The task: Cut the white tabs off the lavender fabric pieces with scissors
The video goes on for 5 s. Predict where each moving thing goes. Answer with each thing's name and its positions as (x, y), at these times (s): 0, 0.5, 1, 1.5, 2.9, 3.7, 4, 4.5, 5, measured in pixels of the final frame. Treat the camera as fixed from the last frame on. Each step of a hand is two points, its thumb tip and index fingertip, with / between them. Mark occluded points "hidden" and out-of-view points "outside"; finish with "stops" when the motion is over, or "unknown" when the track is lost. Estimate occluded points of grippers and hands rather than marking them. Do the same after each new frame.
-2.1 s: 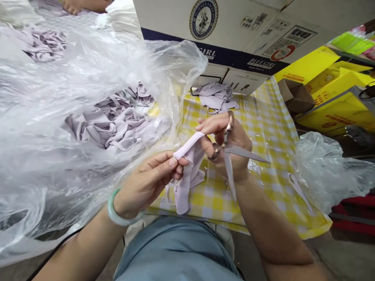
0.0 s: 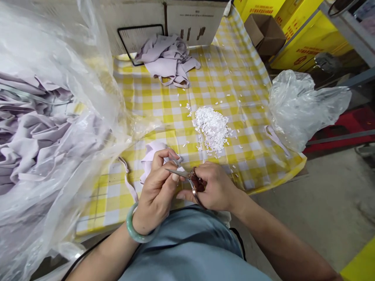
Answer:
metal scissors: (190, 177) (213, 169) (159, 171) outside (174, 131) (166, 111) (71, 172) (115, 69) (143, 138)
lavender fabric piece: (154, 161) (167, 161) (150, 174) outside hidden hidden hidden hidden hidden
lavender fabric piece: hidden hidden hidden hidden (103, 152) (39, 174) outside (135, 159) (127, 198)
left hand: (177, 172)/(186, 184) (204, 161)/(208, 175) (147, 192)/(153, 173) (125, 7)/outside (191, 208)/(196, 210) (99, 183)/(124, 187) unknown
right hand: (173, 196)/(200, 190) (203, 174)/(220, 183) (161, 185)/(159, 176) outside (152, 157)/(167, 149) (125, 148)/(149, 139) (74, 198)/(90, 171) (85, 119)/(116, 109) (125, 162)/(140, 153)

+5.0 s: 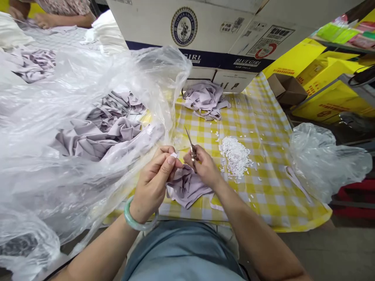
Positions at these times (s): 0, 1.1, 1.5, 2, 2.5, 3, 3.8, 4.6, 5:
metal scissors: (193, 150) (207, 184) (221, 183) (262, 179) (221, 205) (209, 194) (198, 167) (209, 186) (213, 186)
lavender fabric piece: (186, 183) (203, 178) (211, 179) (213, 185) (190, 179) (176, 181) (183, 186) (194, 178) (193, 173)
left hand: (175, 158)/(184, 169) (199, 175)/(203, 188) (216, 172)/(218, 186) (219, 158)/(218, 172) (191, 189)/(185, 200) (192, 195)/(199, 210) (184, 170)/(193, 181) (200, 172)/(206, 186) (206, 177)/(211, 188)
right hand: (179, 162)/(186, 159) (197, 202)/(215, 198) (214, 193)/(233, 199) (243, 186)/(247, 185) (223, 209)/(219, 205) (190, 201)/(200, 196) (182, 175)/(191, 171) (198, 200)/(217, 199) (202, 201)/(222, 200)

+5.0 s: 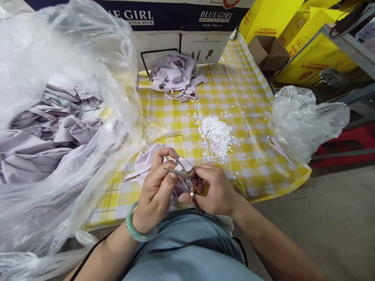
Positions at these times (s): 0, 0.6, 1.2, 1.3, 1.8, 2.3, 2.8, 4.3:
metal scissors: (189, 176) (210, 173) (207, 179) (185, 180) (196, 33) (154, 130) (178, 120) (180, 102)
lavender fabric piece: (161, 168) (162, 165) (174, 176) (170, 174) (167, 42) hidden hidden hidden
lavender fabric piece: hidden hidden hidden hidden hidden hidden (33, 79) (156, 158)
left hand: (174, 171)/(182, 182) (202, 161)/(207, 175) (169, 182)/(165, 160) (162, 184)/(164, 161) (153, 50)/(147, 25) (128, 125)/(131, 118) (54, 94)/(67, 99) (144, 168)/(158, 173)
right hand: (177, 196)/(200, 189) (202, 183)/(220, 188) (195, 190)/(201, 166) (185, 192)/(184, 175) (181, 42)/(191, 36) (152, 135)/(156, 134) (155, 131)/(171, 129) (154, 132)/(163, 119)

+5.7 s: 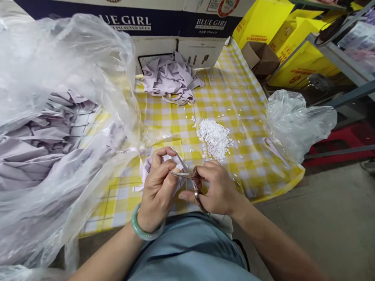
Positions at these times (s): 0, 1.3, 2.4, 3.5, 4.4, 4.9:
metal scissors: (192, 176) (216, 172) (194, 154) (161, 150) (176, 176) (180, 179)
lavender fabric piece: (157, 168) (174, 164) (168, 176) (139, 168) (161, 168) (164, 161)
left hand: (177, 169)/(180, 182) (210, 160)/(213, 171) (132, 178)/(137, 180) (135, 186)/(149, 191) (151, 170)/(160, 185) (159, 173)/(169, 190)
right hand: (177, 195)/(200, 188) (207, 176)/(224, 186) (180, 159)/(183, 157) (139, 158)/(153, 156) (162, 200)/(181, 184) (165, 201)/(188, 191)

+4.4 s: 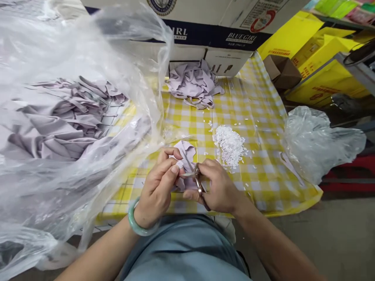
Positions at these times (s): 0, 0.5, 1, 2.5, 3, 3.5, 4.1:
metal scissors: (195, 175) (198, 178) (201, 178) (226, 62) (185, 138) (190, 143) (199, 162)
lavender fabric piece: (185, 164) (188, 159) (187, 157) (201, 66) hidden hidden hidden
lavender fabric piece: hidden hidden hidden hidden hidden (54, 99) (169, 170)
left hand: (177, 165)/(182, 180) (184, 169)/(189, 185) (192, 169)/(196, 186) (196, 74)/(195, 62) (157, 136)/(158, 127) (56, 70)/(67, 73) (162, 178)/(167, 161)
right hand: (181, 194)/(198, 183) (183, 195)/(204, 190) (189, 191)/(209, 190) (213, 71)/(221, 68) (181, 145)/(185, 143) (176, 150)/(185, 150) (189, 170)/(196, 162)

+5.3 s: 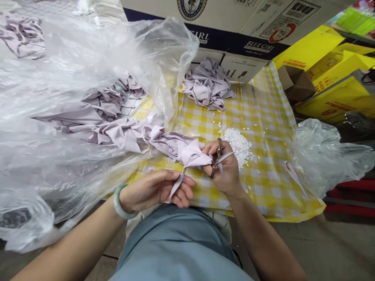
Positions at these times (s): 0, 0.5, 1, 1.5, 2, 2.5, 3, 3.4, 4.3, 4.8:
metal scissors: (217, 158) (201, 172) (204, 183) (230, 180) (231, 180) (234, 180) (259, 182) (240, 179) (189, 162) (210, 159)
lavender fabric piece: (186, 152) (188, 155) (200, 151) (203, 153) (208, 152) (212, 153) (216, 155) (205, 160) (191, 152) (194, 159)
left hand: (183, 174)/(193, 185) (187, 178)/(190, 187) (202, 158)/(207, 174) (226, 166)/(224, 181) (230, 167)/(229, 182) (237, 169)/(239, 181) (252, 169)/(251, 181) (188, 166)/(195, 164) (179, 169)/(179, 173) (184, 164)/(186, 170)
right hand: (200, 160)/(211, 155) (197, 177)/(197, 171) (194, 181)/(197, 181) (216, 190)/(231, 191) (218, 189)/(234, 192) (224, 186)/(239, 193) (247, 179)/(251, 189) (223, 177)/(228, 178) (192, 170)/(189, 163) (199, 162)/(202, 158)

